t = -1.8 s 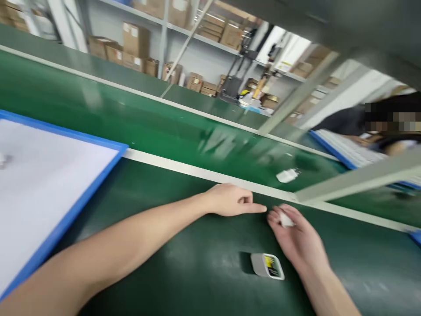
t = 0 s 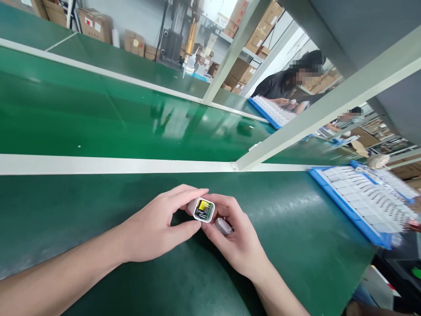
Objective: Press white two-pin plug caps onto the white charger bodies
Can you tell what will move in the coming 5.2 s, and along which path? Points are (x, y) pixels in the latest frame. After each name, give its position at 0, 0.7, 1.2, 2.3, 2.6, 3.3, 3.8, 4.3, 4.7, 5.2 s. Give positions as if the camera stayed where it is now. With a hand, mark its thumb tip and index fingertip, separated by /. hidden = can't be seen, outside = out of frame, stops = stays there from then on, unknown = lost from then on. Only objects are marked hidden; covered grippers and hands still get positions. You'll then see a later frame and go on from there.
white two-pin plug cap: (224, 226) (221, 230) (220, 232) (220, 234) (220, 234) (222, 232) (220, 233) (239, 222) (233, 198) (204, 214)
white charger body: (203, 210) (199, 213) (197, 215) (197, 215) (197, 216) (198, 215) (196, 216) (194, 215) (193, 222) (188, 217)
left hand: (198, 219)/(212, 194) (201, 214)/(211, 197) (197, 214)/(209, 202) (196, 216)/(210, 204) (195, 217)/(211, 205) (198, 214)/(211, 207) (196, 216)/(208, 214) (193, 219)/(206, 210) (210, 244)/(207, 219) (206, 228)/(199, 223)
right hand: (202, 220)/(203, 199) (200, 221)/(206, 210) (199, 222)/(204, 213) (200, 221)/(206, 216) (199, 224)/(204, 216) (199, 222)/(207, 218) (197, 223)/(205, 221) (218, 216)/(228, 194) (231, 183)/(231, 179) (197, 212)/(187, 192)

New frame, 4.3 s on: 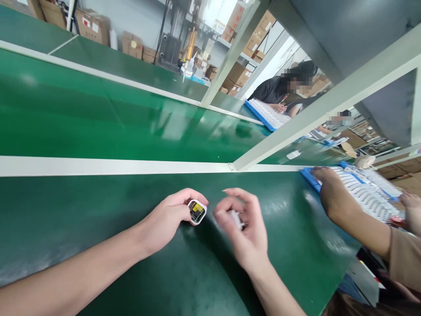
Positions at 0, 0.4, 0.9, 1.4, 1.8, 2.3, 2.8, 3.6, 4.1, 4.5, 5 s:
white two-pin plug cap: (236, 219) (231, 203) (205, 206) (217, 199) (206, 205) (203, 207) (200, 207) (198, 228) (197, 231) (195, 231) (194, 225)
white charger body: (196, 212) (195, 219) (190, 214) (196, 211) (191, 211) (190, 213) (188, 212) (189, 233) (188, 233) (189, 233) (190, 228)
left hand: (195, 215)/(207, 207) (212, 236)/(208, 215) (207, 223)/(201, 219) (208, 221)/(203, 209) (206, 221)/(203, 212) (206, 218)/(201, 215) (205, 216)/(198, 215) (193, 238)/(187, 231) (192, 239)/(186, 231) (188, 237)/(185, 231) (190, 236)/(189, 227)
right hand: (218, 212)/(227, 192) (230, 182)/(230, 179) (199, 209)/(190, 191) (218, 196)/(216, 195) (204, 205)/(204, 202) (200, 207)/(205, 209) (200, 206)/(205, 211) (195, 238)/(207, 242) (191, 237)/(202, 243) (194, 234)/(204, 242) (199, 228)/(207, 239)

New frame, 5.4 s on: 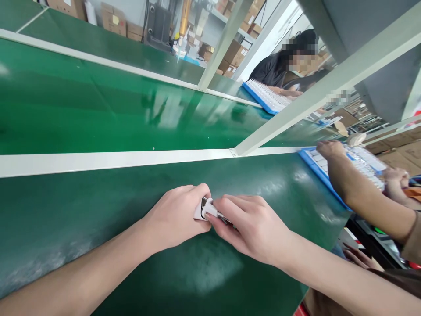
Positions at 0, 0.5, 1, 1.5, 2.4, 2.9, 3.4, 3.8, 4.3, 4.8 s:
white two-pin plug cap: (209, 209) (206, 218) (203, 214) (239, 174) (223, 189) (207, 192) (206, 194) (206, 194) (204, 195) (222, 182)
white charger body: (199, 211) (197, 221) (196, 211) (199, 195) (194, 197) (192, 199) (193, 200) (194, 200) (195, 200) (193, 190)
left hand: (206, 218)/(203, 209) (202, 222)/(197, 216) (206, 223)/(198, 214) (225, 212)/(209, 198) (222, 207)/(208, 195) (218, 207)/(205, 198) (217, 206)/(206, 197) (219, 206)/(205, 199) (209, 206)/(202, 196) (218, 200)/(201, 190)
right hand: (210, 215)/(223, 226) (203, 223)/(214, 224) (201, 220)/(215, 220) (242, 170)/(238, 185) (222, 193)/(215, 180) (209, 194)/(208, 188) (208, 196)/(207, 190) (212, 194)/(208, 192) (210, 192)/(207, 198) (224, 185)/(224, 190)

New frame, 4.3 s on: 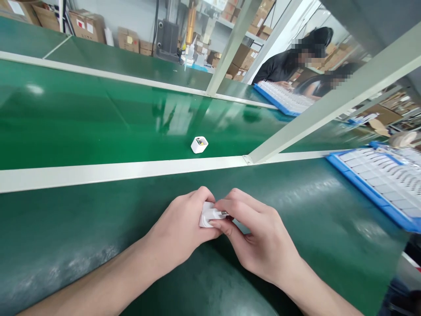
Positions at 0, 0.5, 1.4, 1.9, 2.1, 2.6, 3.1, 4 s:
white two-pin plug cap: (212, 214) (233, 200) (362, 168) (315, 163) (262, 206) (229, 205) (225, 211) (225, 212)
white charger body: (203, 217) (201, 205) (274, 166) stops
white charger body: (199, 145) (199, 145) (203, 172) (206, 191) (200, 196) (208, 209) (214, 209) (217, 210)
left hand: (220, 226)/(211, 214) (230, 219)/(210, 206) (265, 164)/(257, 150) (243, 211)/(240, 203) (228, 223)/(219, 209) (214, 219)/(213, 211) (234, 231)/(212, 212) (231, 231)/(211, 211)
right hand: (219, 211)/(216, 219) (236, 204)/(236, 210) (373, 167)/(351, 169) (324, 166)/(308, 167) (264, 208)/(261, 206) (226, 207)/(232, 210) (224, 211)/(235, 220) (229, 210)/(243, 225)

